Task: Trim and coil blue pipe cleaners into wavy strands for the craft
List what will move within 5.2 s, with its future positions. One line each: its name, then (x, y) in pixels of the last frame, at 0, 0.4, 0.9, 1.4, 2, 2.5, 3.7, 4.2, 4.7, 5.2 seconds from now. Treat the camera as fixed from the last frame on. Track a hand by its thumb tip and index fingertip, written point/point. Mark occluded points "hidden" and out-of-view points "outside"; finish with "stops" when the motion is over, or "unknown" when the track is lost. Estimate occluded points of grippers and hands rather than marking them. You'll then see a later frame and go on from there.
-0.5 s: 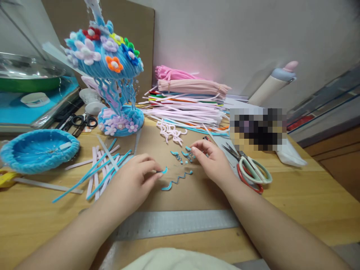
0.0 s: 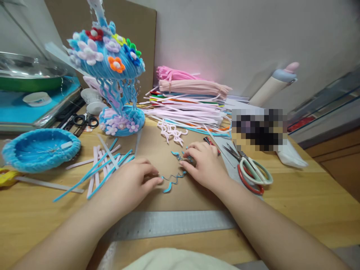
blue wavy pipe cleaner: (178, 156) (174, 160) (172, 170) (173, 159) (173, 173) (174, 156) (172, 165) (176, 176) (175, 178) (174, 178)
left hand: (161, 178)/(160, 179) (161, 168)/(161, 161) (166, 172)/(163, 178) (154, 159)/(152, 165) (159, 166)/(156, 172) (157, 162)/(157, 167) (171, 170)/(170, 168) (174, 181)/(177, 181) (175, 184)/(174, 185) (174, 181)/(172, 189)
right hand: (182, 162)/(184, 159) (182, 162)/(182, 164) (180, 170)/(179, 172) (194, 152)/(194, 156) (186, 159)/(186, 160) (192, 149)/(191, 145) (181, 168)/(183, 166) (180, 178)/(182, 175) (181, 183)/(182, 179) (179, 182)/(179, 182)

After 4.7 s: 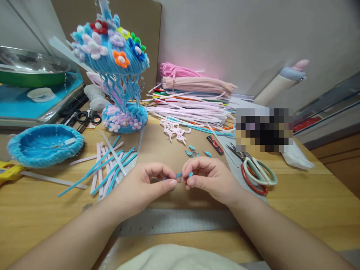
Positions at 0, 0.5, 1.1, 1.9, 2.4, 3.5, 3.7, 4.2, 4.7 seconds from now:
blue wavy pipe cleaner: (179, 176) (179, 176) (177, 164) (177, 171) (165, 155) (169, 158) stops
blue wavy pipe cleaner: (192, 154) (192, 154) (192, 154) (192, 154) (192, 154) (181, 173) (183, 177) (183, 172) (182, 171)
left hand: (179, 182)/(178, 183) (178, 179)/(176, 187) (176, 172)/(174, 164) (175, 176)/(174, 181) (161, 161)/(160, 163) (175, 172)/(174, 166) (177, 178)/(176, 184) stops
right hand: (185, 182)/(187, 178) (183, 180)/(184, 180) (185, 167)/(187, 167) (181, 173)/(180, 173) (198, 149)/(196, 143) (186, 168)/(182, 171) (180, 180)/(179, 179) (182, 177)/(181, 174) (187, 167)/(187, 169)

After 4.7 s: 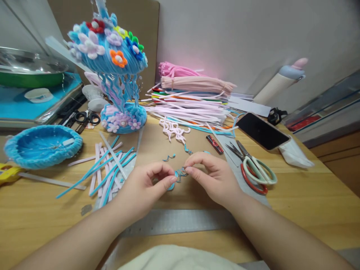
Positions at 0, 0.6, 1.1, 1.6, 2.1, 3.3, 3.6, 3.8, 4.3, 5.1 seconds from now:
blue wavy pipe cleaner: (181, 172) (188, 162) (168, 155) (163, 156) (166, 152) stops
blue wavy pipe cleaner: (188, 151) (188, 151) (188, 151) (190, 152) (179, 166) (184, 152) (179, 150) (161, 149) stops
blue wavy pipe cleaner: (209, 157) (209, 157) (209, 157) (209, 157) (209, 157) (209, 157) (209, 157) (209, 157) (209, 157) (183, 179)
left hand: (177, 177)/(176, 182) (171, 175)/(171, 181) (162, 162)/(162, 164) (153, 161)/(154, 158) (169, 168)/(173, 162) (157, 160)/(158, 162) (157, 159)/(158, 162) (151, 154)/(151, 156) (149, 154)/(148, 155) (175, 178)/(175, 183)
right hand: (187, 167)/(186, 170) (204, 145)/(205, 149) (203, 143)/(201, 140) (193, 154)/(195, 152) (189, 165)/(186, 167) (204, 147)/(203, 148) (200, 148)/(198, 146) (204, 145)/(201, 140) (214, 144)/(213, 145) (179, 188)/(183, 176)

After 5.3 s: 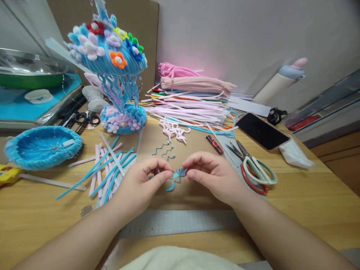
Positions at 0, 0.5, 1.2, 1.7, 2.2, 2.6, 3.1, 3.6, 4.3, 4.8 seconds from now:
blue wavy pipe cleaner: (180, 173) (186, 164) (185, 159) (187, 165) (190, 191) (185, 209) (188, 206) (194, 211) (204, 223) (198, 216)
left hand: (171, 172)/(172, 176) (173, 174)/(172, 180) (171, 171)/(169, 177) (175, 176)/(174, 181) (171, 173)/(172, 166) (173, 178)/(176, 174) (170, 177)/(172, 180) (172, 180)/(176, 181) (178, 185)/(181, 191) (175, 180)/(176, 185)
right hand: (186, 174)/(186, 169) (194, 156)/(195, 157) (202, 149)/(200, 150) (188, 165)/(187, 161) (185, 180)/(186, 181) (178, 203)/(180, 203) (179, 177)/(177, 189) (178, 179)/(180, 185) (182, 191)/(184, 193) (180, 183)/(181, 190)

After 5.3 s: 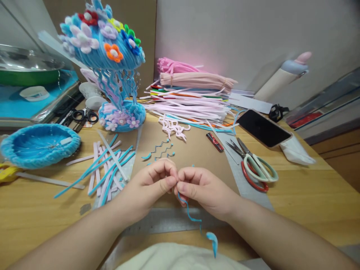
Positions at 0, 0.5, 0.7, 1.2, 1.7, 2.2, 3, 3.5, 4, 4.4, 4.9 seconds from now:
blue wavy pipe cleaner: (179, 176) (179, 176) (179, 176) (179, 176) (179, 176) (179, 176) (183, 182) (179, 194) (180, 194) (176, 202) (175, 202)
blue wavy pipe cleaner: (193, 218) (194, 221) (194, 225) (207, 172) hidden hidden hidden (209, 161) stops
left hand: (181, 178)/(176, 183) (179, 179)/(177, 179) (181, 183)/(175, 187) (174, 181)/(170, 183) (172, 181)/(170, 185) (171, 182)/(170, 186) (171, 190)/(170, 193) (181, 196)/(181, 188) (183, 215)/(191, 192) (185, 212)/(186, 213) (181, 201)/(182, 210)
right hand: (175, 187)/(179, 194) (178, 186)/(180, 193) (173, 192)/(179, 200) (202, 155)/(206, 158) (191, 173)/(187, 168) (192, 166)/(183, 163) (195, 174)/(193, 173) (197, 194)/(198, 198) (194, 200)/(195, 203) (189, 204)/(190, 205) (184, 200)/(187, 203)

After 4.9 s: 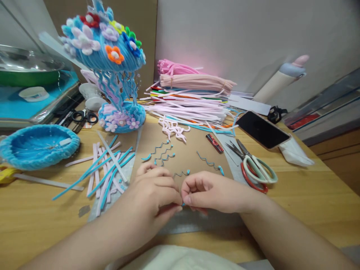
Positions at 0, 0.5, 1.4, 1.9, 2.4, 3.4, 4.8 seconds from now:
blue wavy pipe cleaner: (175, 203) (174, 202) (183, 151) (179, 165) (183, 186) (170, 184) (176, 186)
blue wavy pipe cleaner: (179, 175) (179, 175) (175, 176) (171, 209) (170, 217) (178, 215) (178, 215)
left hand: (181, 202)/(182, 212) (181, 205)/(179, 213) (167, 171)/(163, 174) (166, 186)/(167, 189) (164, 197)/(165, 204) (175, 185)/(181, 181) (176, 186)/(182, 184)
right hand: (184, 202)/(187, 205) (184, 199)/(189, 202) (200, 149)/(201, 150) (195, 159)/(194, 161) (197, 174)/(196, 177) (181, 184)/(182, 186) (182, 185)/(185, 191)

